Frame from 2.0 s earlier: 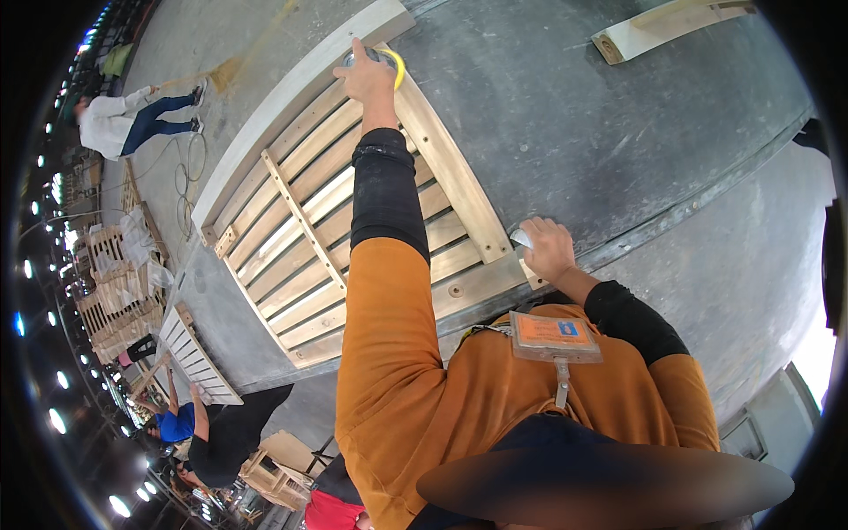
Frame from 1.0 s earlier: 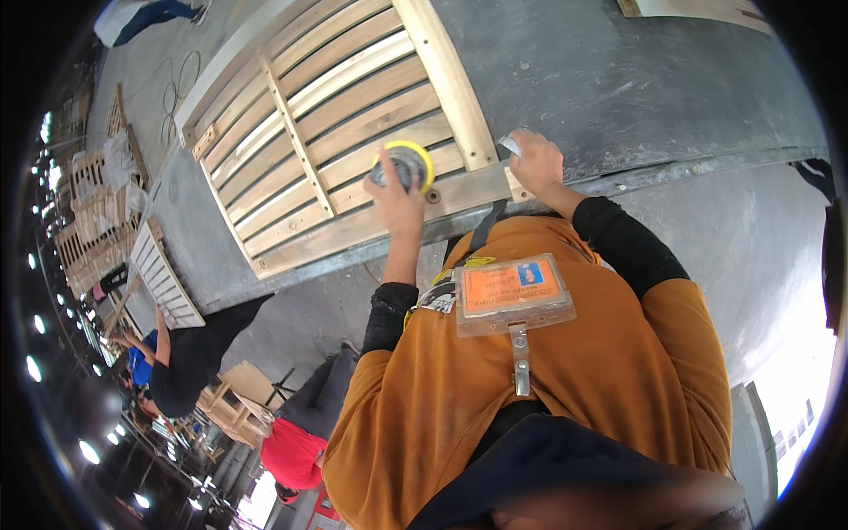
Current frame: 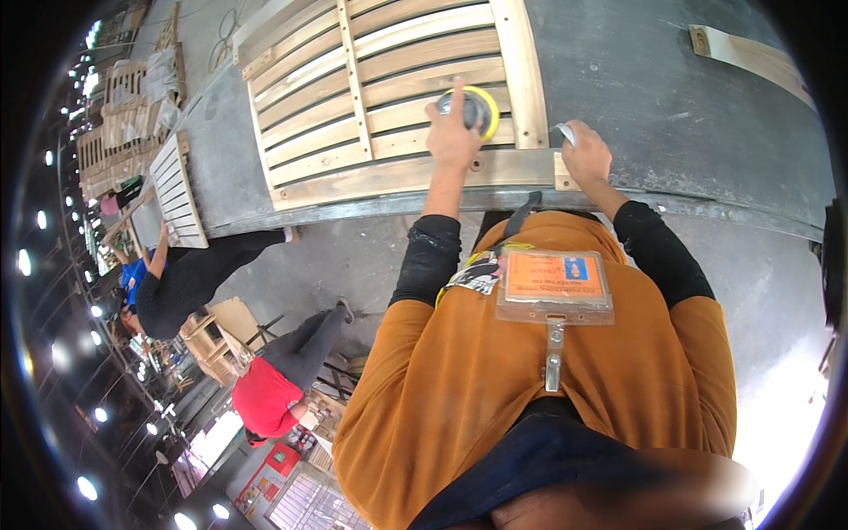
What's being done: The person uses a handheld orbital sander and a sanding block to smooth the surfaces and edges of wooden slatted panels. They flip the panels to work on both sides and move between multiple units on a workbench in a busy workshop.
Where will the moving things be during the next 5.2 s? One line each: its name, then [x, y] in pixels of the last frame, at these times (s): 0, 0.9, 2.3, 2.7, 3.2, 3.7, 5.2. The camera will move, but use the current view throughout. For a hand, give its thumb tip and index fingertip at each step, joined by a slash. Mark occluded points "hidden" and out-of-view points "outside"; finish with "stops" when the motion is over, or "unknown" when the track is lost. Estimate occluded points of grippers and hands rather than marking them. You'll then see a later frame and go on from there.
gray orbital sander with yellow pad: [468, 114] [424, 114] [405, 7] outside outside [382, 0] [372, 7]
small gray-white sanding block: [567, 134] [568, 136] [579, 115] [548, 65] stops
left hand: [479, 125]/[457, 81] [438, 123]/[392, 89] [419, 10]/outside [399, 0]/outside outside outside [377, 4]/outside
right hand: [569, 139]/[567, 127] [571, 142]/[569, 128] [578, 122]/[577, 103] [544, 71]/[556, 48] [552, 72]/[560, 50] [549, 70]/[558, 46] [554, 75]/[563, 54]

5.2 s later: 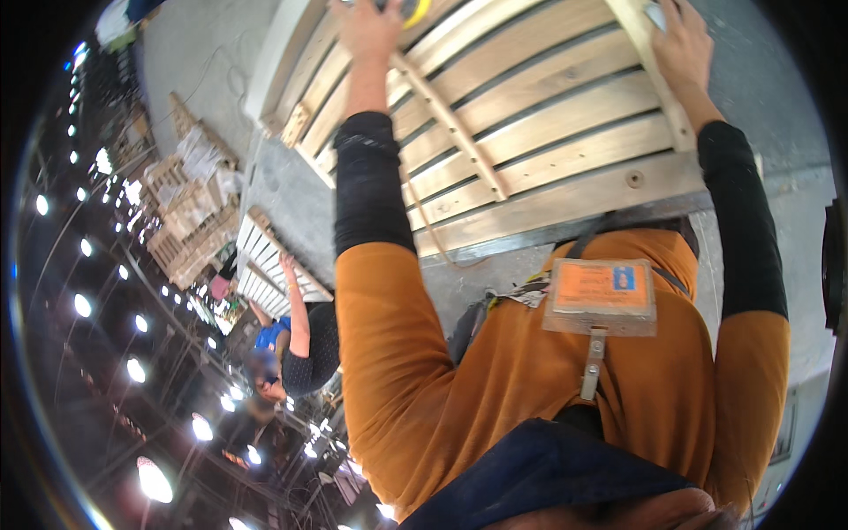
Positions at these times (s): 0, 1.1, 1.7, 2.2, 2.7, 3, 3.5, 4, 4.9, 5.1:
gray orbital sander with yellow pad: [395, 7] hidden outside [434, 15] [445, 34] [501, 92] [353, 87] [336, 69] [353, 124] [341, 141]
small gray-white sanding block: [657, 16] [651, 18] [649, 20] [653, 13] [653, 3] [655, 1] [548, 64] stops
left hand: [398, 1]/outside outside outside outside [459, 10]/[395, 2] [517, 93]/[436, 70] [362, 83]/[316, 75] [342, 61]/[309, 55] [369, 113]/[327, 104] [350, 136]/[313, 132]
right hand: [668, 31]/[668, 1] [651, 25]/outside [648, 27]/outside [651, 21]/outside [651, 10]/outside [652, 8]/outside [563, 67]/[531, 36] stops

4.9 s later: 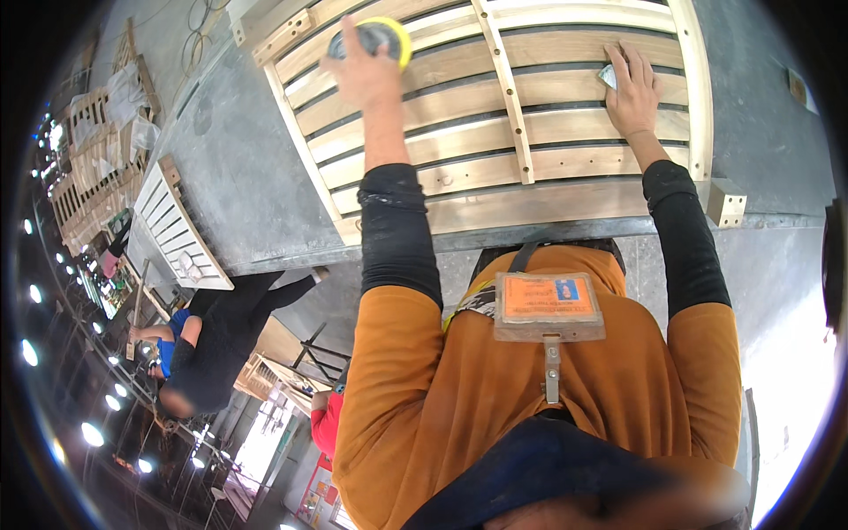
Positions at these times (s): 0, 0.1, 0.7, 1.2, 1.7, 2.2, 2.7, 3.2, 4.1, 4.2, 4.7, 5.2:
gray orbital sander with yellow pad: [371, 46] [339, 64] [311, 63] [394, 12] [343, 21] [328, 76] [311, 87] [330, 74] [338, 123] [339, 129] [344, 156] [470, 214]
small gray-white sanding block: [608, 77] [607, 74] [612, 74] [613, 75] [609, 74] [609, 74] [612, 74] [614, 73] [612, 75] [612, 74] [611, 68] [599, 147]
left hand: [395, 42]/[354, 12] [352, 62]/[311, 41] [318, 64]/[277, 53] [387, 1]/outside [346, 21]/outside [340, 76]/[299, 55] [321, 82]/[279, 67] [343, 72]/[305, 49] outside outside [355, 155]/[306, 148] [482, 220]/[453, 197]
right hand: [617, 81]/[608, 45] [617, 79]/[607, 43] [618, 77]/[611, 43] [619, 79]/[609, 42] [617, 79]/[608, 43] [617, 80]/[608, 43] [618, 77]/[610, 43] [617, 76]/[611, 42] [618, 80]/[611, 45] [618, 80]/[611, 45] [612, 72]/[608, 39] [600, 144]/[584, 123]

